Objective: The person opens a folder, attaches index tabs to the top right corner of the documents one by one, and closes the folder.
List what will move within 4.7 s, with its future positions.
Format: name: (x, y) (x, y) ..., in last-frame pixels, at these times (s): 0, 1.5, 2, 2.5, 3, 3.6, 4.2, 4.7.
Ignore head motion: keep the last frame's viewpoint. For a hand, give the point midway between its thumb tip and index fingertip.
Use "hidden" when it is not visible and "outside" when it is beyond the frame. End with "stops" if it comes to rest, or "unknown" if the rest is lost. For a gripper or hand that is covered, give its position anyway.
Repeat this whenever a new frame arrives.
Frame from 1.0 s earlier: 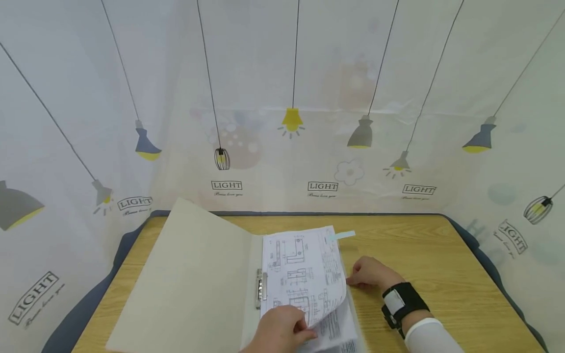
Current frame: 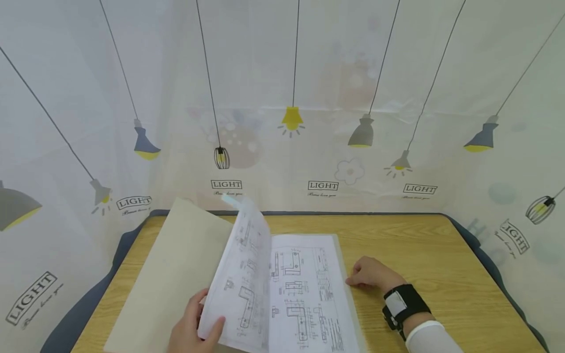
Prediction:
technical drawing sheet with blue tab: (242, 279) (230, 291) (231, 292) (230, 292) (229, 288) (224, 283) stops
left hand: (224, 296) (204, 321) (205, 322) (205, 322) (219, 307) (298, 298) (308, 275) (282, 270)

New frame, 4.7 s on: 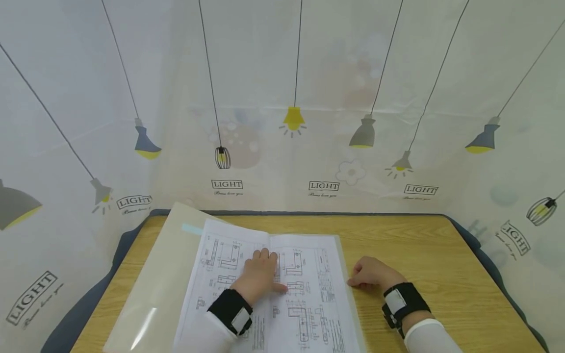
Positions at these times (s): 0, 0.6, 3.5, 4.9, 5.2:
left hand: (283, 270) (274, 275) (279, 284) (294, 315) (292, 315)
right hand: (350, 278) (350, 278) outside (305, 320) (308, 320)

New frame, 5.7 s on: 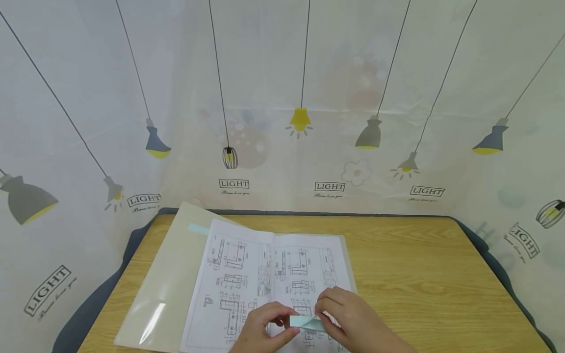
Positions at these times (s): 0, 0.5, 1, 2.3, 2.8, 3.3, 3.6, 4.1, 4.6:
light blue index tab: hidden hidden (313, 314) (335, 286) (340, 282) stops
left hand: (299, 314) (301, 314) (303, 315) outside outside unknown
right hand: (315, 308) (311, 312) (313, 303) (334, 283) (336, 278) stops

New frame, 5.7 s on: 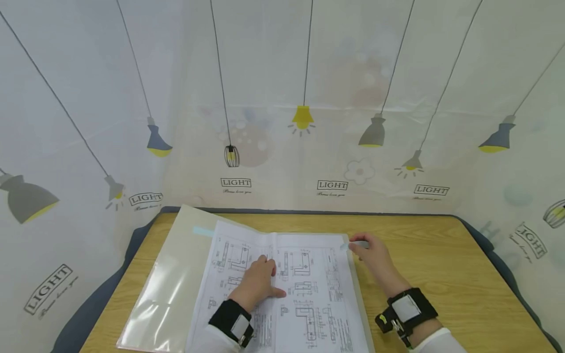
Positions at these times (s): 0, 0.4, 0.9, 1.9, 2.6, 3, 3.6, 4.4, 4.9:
light blue index tab: (353, 245) (349, 241) (345, 243) stops
left hand: (281, 281) (281, 281) (282, 281) (281, 281) (281, 281) (281, 281) (281, 281) (282, 281) (301, 275)

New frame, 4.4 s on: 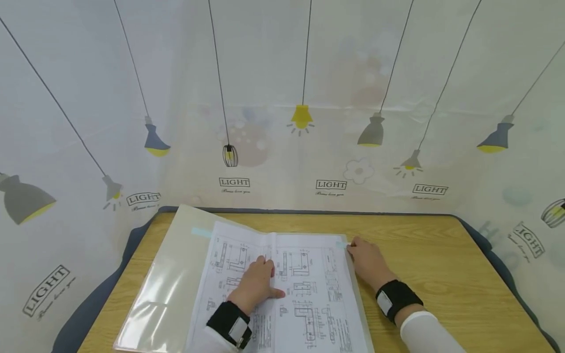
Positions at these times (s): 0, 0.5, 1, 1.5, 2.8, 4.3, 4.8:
left hand: (281, 281) (300, 275) (322, 260) (336, 253) (341, 252) (330, 257) (306, 269)
right hand: (347, 246) (346, 246) (347, 247) (348, 248) (349, 248) (361, 249) (362, 248)

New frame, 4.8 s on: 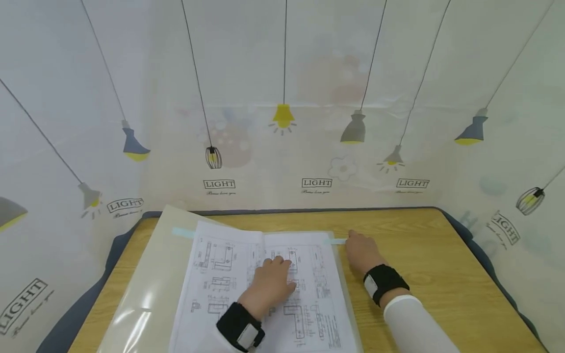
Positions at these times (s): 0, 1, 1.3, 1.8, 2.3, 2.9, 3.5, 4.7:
left hand: (294, 268) (258, 289) (258, 290) (257, 291) (258, 291) (258, 291) (276, 297) (311, 331)
right hand: (349, 244) (347, 245) (346, 243) (342, 251) (346, 282) stops

